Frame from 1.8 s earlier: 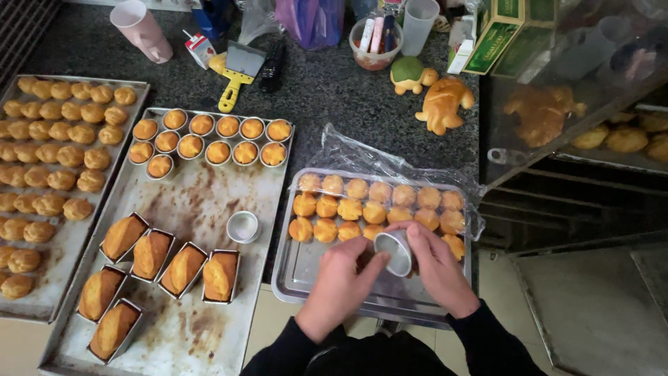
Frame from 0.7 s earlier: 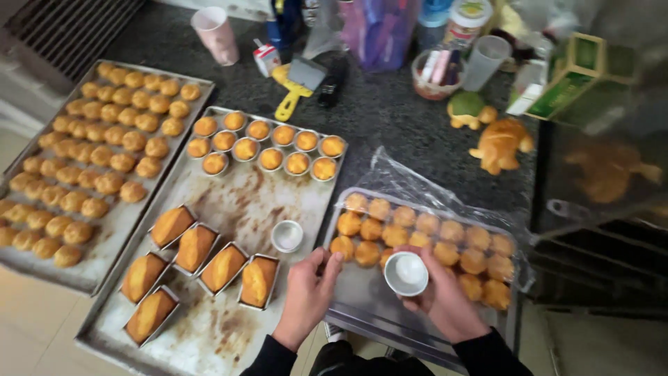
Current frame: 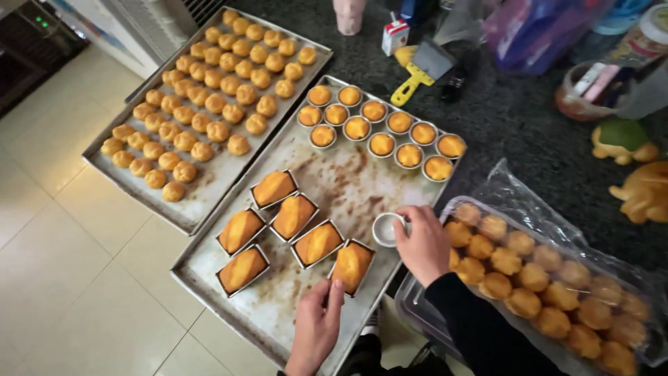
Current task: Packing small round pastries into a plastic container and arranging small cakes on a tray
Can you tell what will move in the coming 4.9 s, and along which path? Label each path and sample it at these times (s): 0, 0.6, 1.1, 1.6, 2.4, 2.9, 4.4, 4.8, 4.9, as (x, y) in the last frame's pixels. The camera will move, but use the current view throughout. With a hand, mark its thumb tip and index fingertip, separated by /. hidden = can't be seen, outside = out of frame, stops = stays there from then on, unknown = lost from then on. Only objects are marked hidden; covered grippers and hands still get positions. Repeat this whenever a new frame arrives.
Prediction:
small round metal tin: (323, 137) (323, 137) (323, 137) (326, 135) (461, 224) (509, 282) (532, 296) (527, 296) (526, 297)
small round golden cake: (323, 135) (323, 135) (323, 135) (326, 134) (461, 221) (500, 276) (443, 282) stops
left hand: (339, 282)/(336, 306) (342, 219)/(333, 218) (327, 183)/(327, 183) (341, 145)/(301, 113) (478, 243)/(455, 183) (524, 292)/(517, 256) (450, 297)/(444, 251) (432, 301)/(443, 251) (433, 301)/(444, 251)
right hand: (397, 222)/(400, 214) (415, 244)/(418, 231) (451, 238)/(455, 271) (455, 245)/(449, 240) (492, 236)/(463, 221) (524, 271)/(502, 257) (544, 283)/(530, 274) (545, 284)/(526, 276) (545, 285)/(525, 277)

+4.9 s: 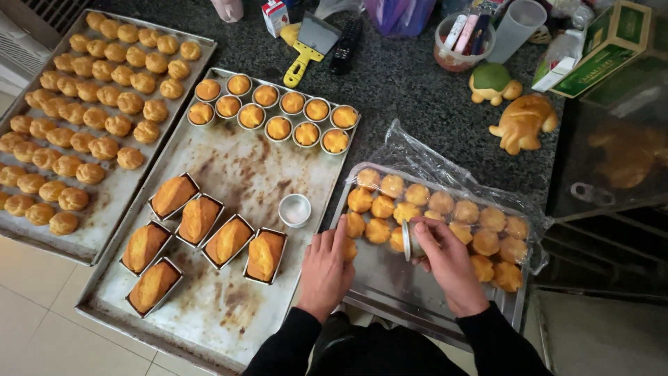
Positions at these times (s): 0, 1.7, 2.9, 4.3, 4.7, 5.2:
small round metal tin: (413, 240) (321, 200) (298, 202) stops
small round metal tin: (335, 142) (335, 142) (335, 142) (379, 182) (364, 195) (367, 200)
small round golden cake: (335, 141) (335, 141) (335, 141) (375, 181) (355, 197) (353, 208)
left hand: (345, 265)/(343, 217) (307, 234)/(301, 237) (311, 220)/(295, 166) (384, 191)/(377, 149) (342, 189)/(343, 176) (346, 199)/(350, 189)
right hand: (421, 225)/(409, 222) (337, 183)/(315, 190) (373, 186)/(358, 192) (398, 168)/(377, 170) (366, 184)/(360, 173) (362, 200)/(362, 179)

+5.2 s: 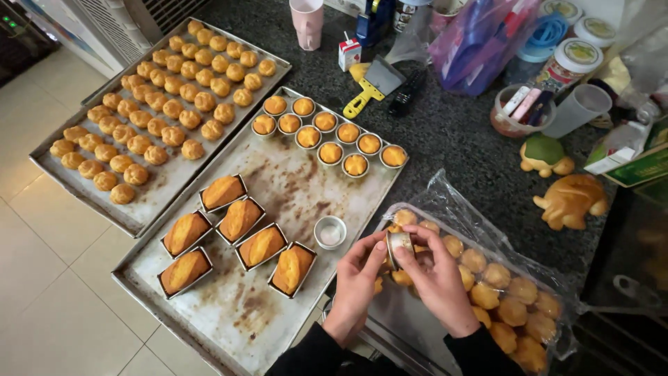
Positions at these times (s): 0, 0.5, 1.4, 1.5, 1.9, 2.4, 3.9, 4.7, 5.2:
small round metal tin: (400, 249) (406, 259) (450, 306) (458, 312) (436, 320) (428, 314) (404, 295) (416, 300) (381, 254)
small round golden cake: (386, 254) (394, 267) (410, 313) (407, 314) (401, 313) (393, 301) stops
left hand: (383, 245)/(388, 236) (392, 259)/(394, 248) (422, 329)/(401, 289) (420, 333)/(408, 290) (406, 337)/(404, 299) (383, 333)/(390, 319) (398, 292)/(394, 303) (412, 304)/(404, 295) (309, 217)/(298, 230)
right hand: (400, 250)/(402, 229) (409, 263)/(410, 241) (472, 306)/(452, 295) (486, 310)/(460, 301) (465, 314)/(427, 309) (454, 307)/(423, 297) (432, 286)/(409, 276) (436, 268)/(411, 289) (388, 224)/(370, 232)

